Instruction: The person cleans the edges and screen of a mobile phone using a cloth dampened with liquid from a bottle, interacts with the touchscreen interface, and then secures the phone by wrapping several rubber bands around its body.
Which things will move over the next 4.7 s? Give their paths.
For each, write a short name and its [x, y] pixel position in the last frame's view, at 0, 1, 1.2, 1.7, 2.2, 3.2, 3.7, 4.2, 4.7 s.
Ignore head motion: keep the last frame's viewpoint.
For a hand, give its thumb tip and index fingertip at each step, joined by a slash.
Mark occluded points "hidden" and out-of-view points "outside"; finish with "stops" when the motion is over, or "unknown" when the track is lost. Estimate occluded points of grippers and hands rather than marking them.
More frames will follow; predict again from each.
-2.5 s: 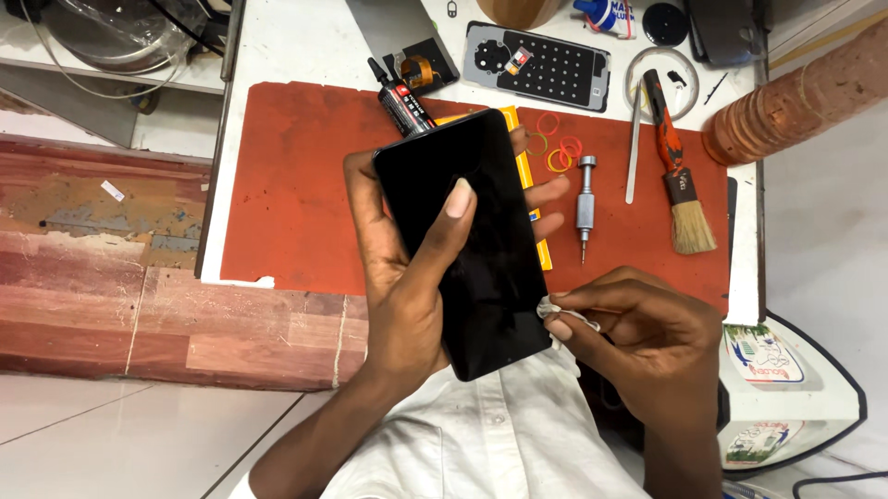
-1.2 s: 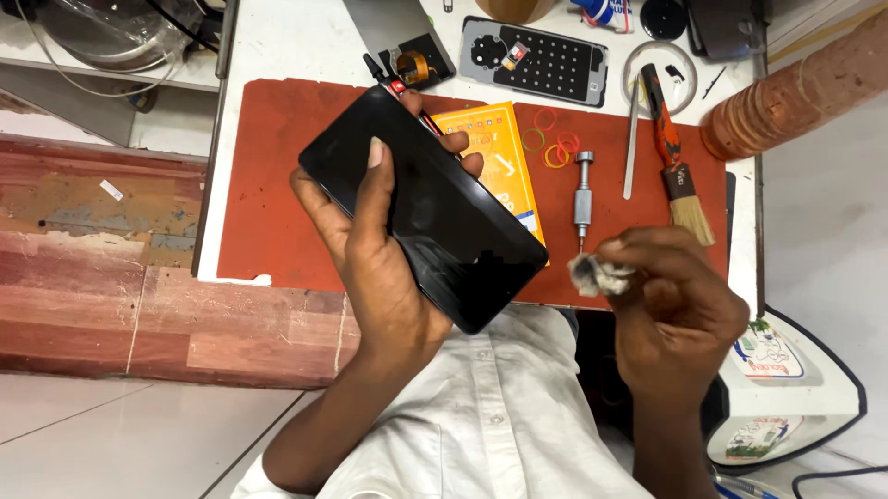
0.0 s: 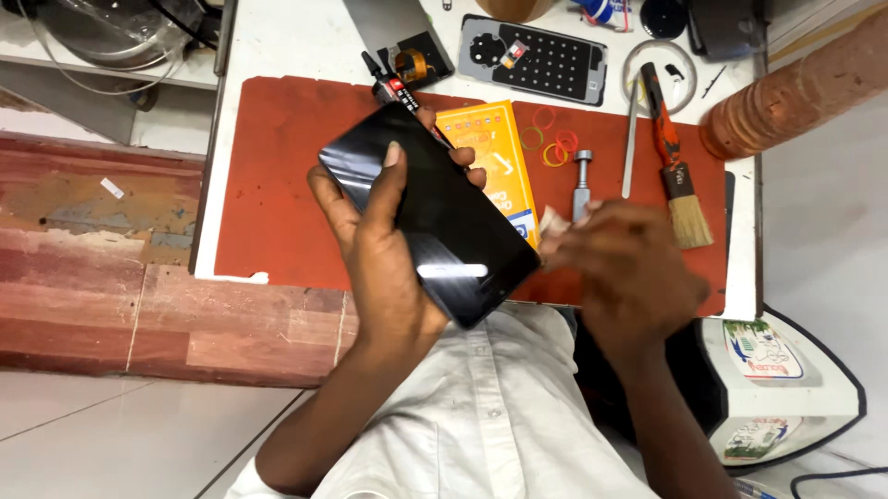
black smartphone: [429, 215] [446, 226] [452, 229] [446, 228] [449, 228] [434, 204] [445, 233] [442, 250] [422, 219]
small crumpled dirty cloth: [554, 229] [566, 289] [563, 290] [543, 290] [557, 265] [585, 310] [563, 293] [561, 314] [552, 331]
left hand: [395, 147]/[373, 135] [405, 147]/[403, 130] [416, 148]/[435, 134] [410, 153]/[443, 139] [419, 156]/[445, 143] [385, 146]/[409, 97] [454, 211]/[438, 128] [440, 210]/[425, 147] [391, 162]/[390, 106]
right hand: [557, 242]/[556, 247] [552, 279]/[569, 262] [550, 275]/[567, 263] [547, 269]/[549, 267] [572, 253]/[568, 250] [590, 313]/[595, 290] [557, 294]/[574, 277] [547, 327]/[567, 317] [532, 349]/[546, 334]

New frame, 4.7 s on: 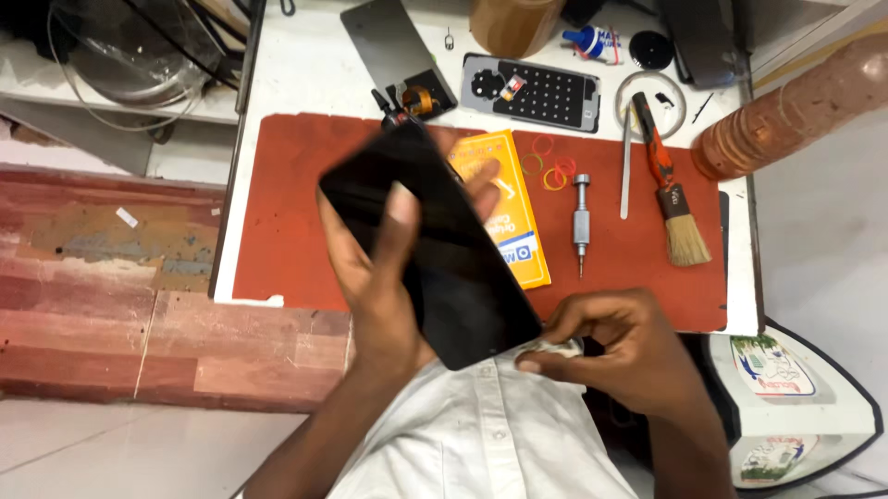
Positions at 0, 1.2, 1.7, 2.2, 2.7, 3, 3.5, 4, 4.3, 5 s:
black smartphone: [431, 245] [437, 242] [433, 242] [489, 277] [511, 304] [500, 314] [492, 298] [466, 280] [475, 267] [469, 281]
small crumpled dirty cloth: [555, 351] [563, 342] [563, 327] [549, 287] [555, 219] [510, 218] [468, 241] [476, 320] [505, 307] [491, 302]
left hand: [403, 196]/[402, 145] [396, 187]/[407, 137] [426, 214]/[416, 163] [502, 252]/[480, 192] [526, 268]/[536, 201] [451, 237]/[537, 197] [403, 210]/[518, 185] [429, 202]/[459, 139] [438, 224]/[453, 158] [424, 247]/[438, 197]
right hand: [536, 368]/[549, 353] [563, 357]/[585, 337] [567, 328]/[584, 299] [553, 289]/[572, 268] [561, 224]/[579, 203] [527, 235]/[530, 209] [490, 264]/[478, 236] [486, 345]/[495, 314] [488, 320]/[515, 279] [488, 307]/[507, 285]

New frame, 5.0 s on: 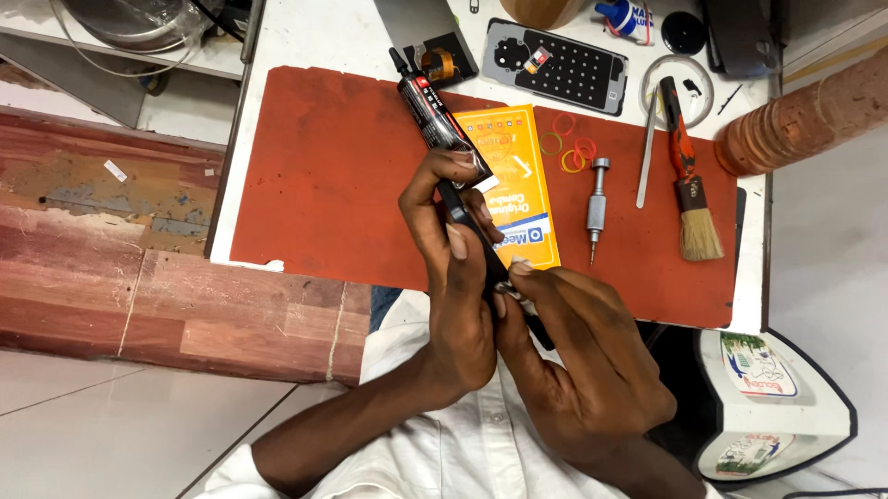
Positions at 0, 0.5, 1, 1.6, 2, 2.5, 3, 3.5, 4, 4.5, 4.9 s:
black smartphone: [493, 263] [487, 261] [479, 265] [475, 246] [494, 259] [471, 233] [506, 291] [498, 262] [491, 269] [494, 296] [480, 300]
small crumpled dirty cloth: [513, 287] [516, 282] [499, 290] [555, 298] [517, 280] [509, 336] [508, 199] [512, 287] [478, 320] [498, 290] [493, 200]
left hand: [449, 223]/[464, 171] [445, 249]/[432, 186] [460, 228]/[422, 203] [374, 164]/[405, 154] [442, 188]/[457, 167] [380, 139]/[440, 131] [449, 166]/[543, 164] [442, 139]/[537, 140] [469, 144]/[533, 159] [493, 171]/[551, 195] [460, 153]/[546, 186]
right hand: [508, 292]/[533, 270] [512, 283]/[535, 271] [516, 286]/[526, 273] [557, 325]/[582, 306] [509, 311]/[521, 278] [508, 361]/[512, 332] [525, 194]/[539, 179] [523, 307]/[527, 288] [481, 351]/[472, 325] [516, 343]/[491, 308] [502, 240]/[489, 202]

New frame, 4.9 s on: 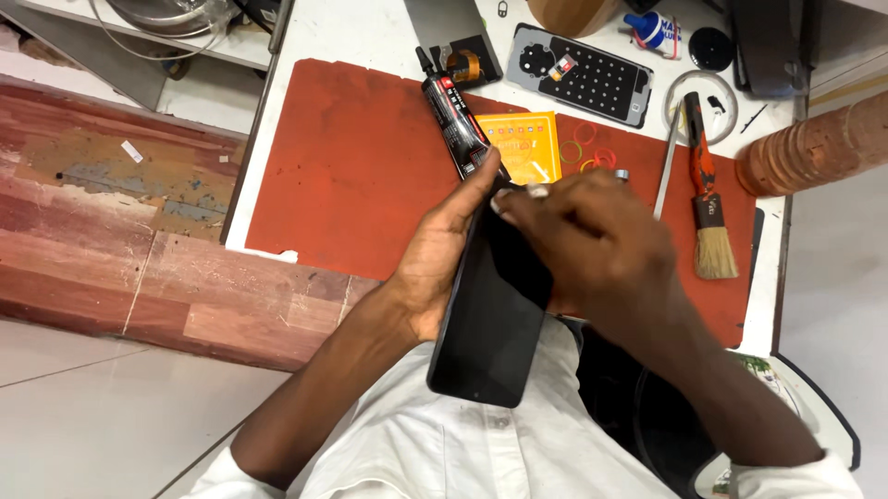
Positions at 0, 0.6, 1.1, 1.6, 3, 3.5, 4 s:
black smartphone: [493, 298] [492, 291] [498, 273] [485, 234] [565, 247] [535, 257] [506, 245]
small crumpled dirty cloth: [511, 198] [527, 216] [538, 204] [521, 328] hidden hidden [649, 248]
left hand: [479, 149]/[566, 186] [470, 157]/[567, 197] [472, 133]/[585, 171] [427, 101]/[533, 115] [328, 126]/[462, 111] [485, 179]/[589, 239] [449, 173]/[557, 222]
right hand: [517, 239]/[508, 200] [530, 244]/[527, 217] [542, 215]/[545, 191] [509, 361]/[511, 339] [662, 233]/[642, 204] [656, 169]/[592, 181] [654, 197]/[651, 184]

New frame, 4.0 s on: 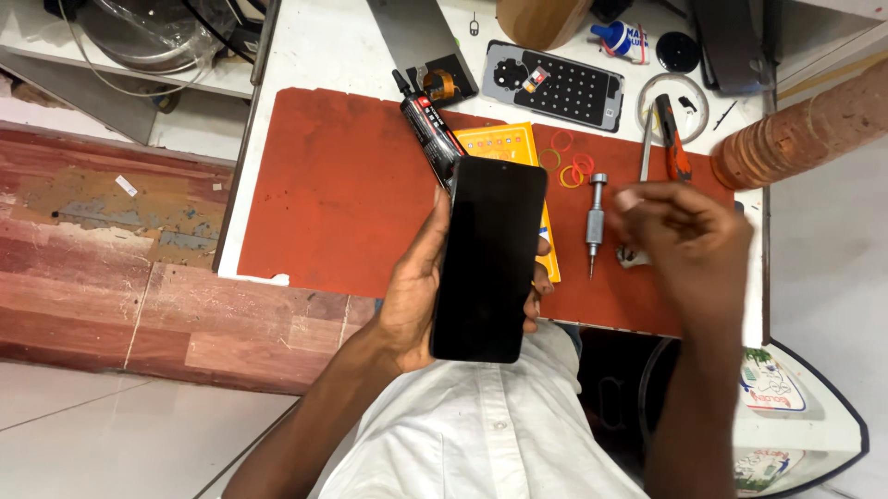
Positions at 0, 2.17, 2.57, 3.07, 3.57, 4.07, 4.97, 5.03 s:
black smartphone: [488, 259] [444, 243] [453, 239] [461, 245] [464, 243] [477, 245] [469, 256] [466, 253]
clean white wipe: hidden hidden [532, 232] [591, 217] [570, 221] [595, 212] [471, 227] [463, 239]
left hand: [430, 193]/[537, 235] [391, 175]/[496, 225] [399, 171]/[502, 220] [407, 176]/[513, 226] [411, 176]/[515, 228] [427, 178]/[528, 223] [440, 191]/[495, 202] [437, 188]/[497, 206]
right hand: [631, 205]/[628, 192] outside [598, 189]/[559, 195] [608, 208]/[609, 192] [597, 250]/[604, 213] [620, 216]/[633, 181] [461, 344]/[453, 215] [457, 367]/[446, 232]

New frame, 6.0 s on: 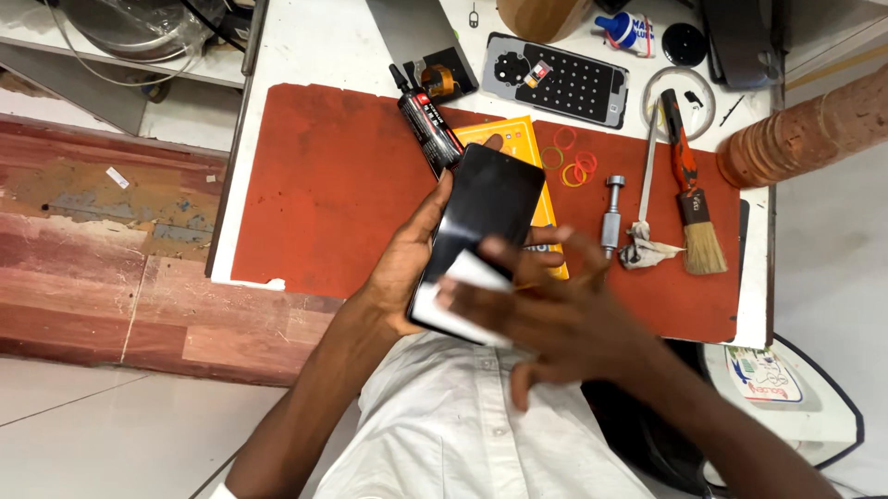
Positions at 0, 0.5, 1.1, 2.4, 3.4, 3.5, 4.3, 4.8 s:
black smartphone: [477, 241] [472, 237] [473, 236] [484, 259] [480, 256] [476, 251] [480, 254] [462, 238]
clean white wipe: [463, 297] [467, 299] [446, 314] [500, 183] [493, 187] [476, 226] [500, 227] [487, 364]
left hand: [442, 177]/[525, 196] [427, 171]/[524, 206] [423, 176]/[501, 178] [448, 194]/[522, 217] [439, 188]/[513, 192] [426, 184]/[507, 184] [431, 186]/[520, 200] [402, 171]/[516, 179]
right hand: [500, 400]/[453, 285] [498, 418]/[454, 309] [480, 423]/[431, 322] [498, 286]/[487, 165] [480, 298]/[488, 175] [464, 351]/[456, 221] [497, 316]/[490, 220] [520, 360]/[486, 343]

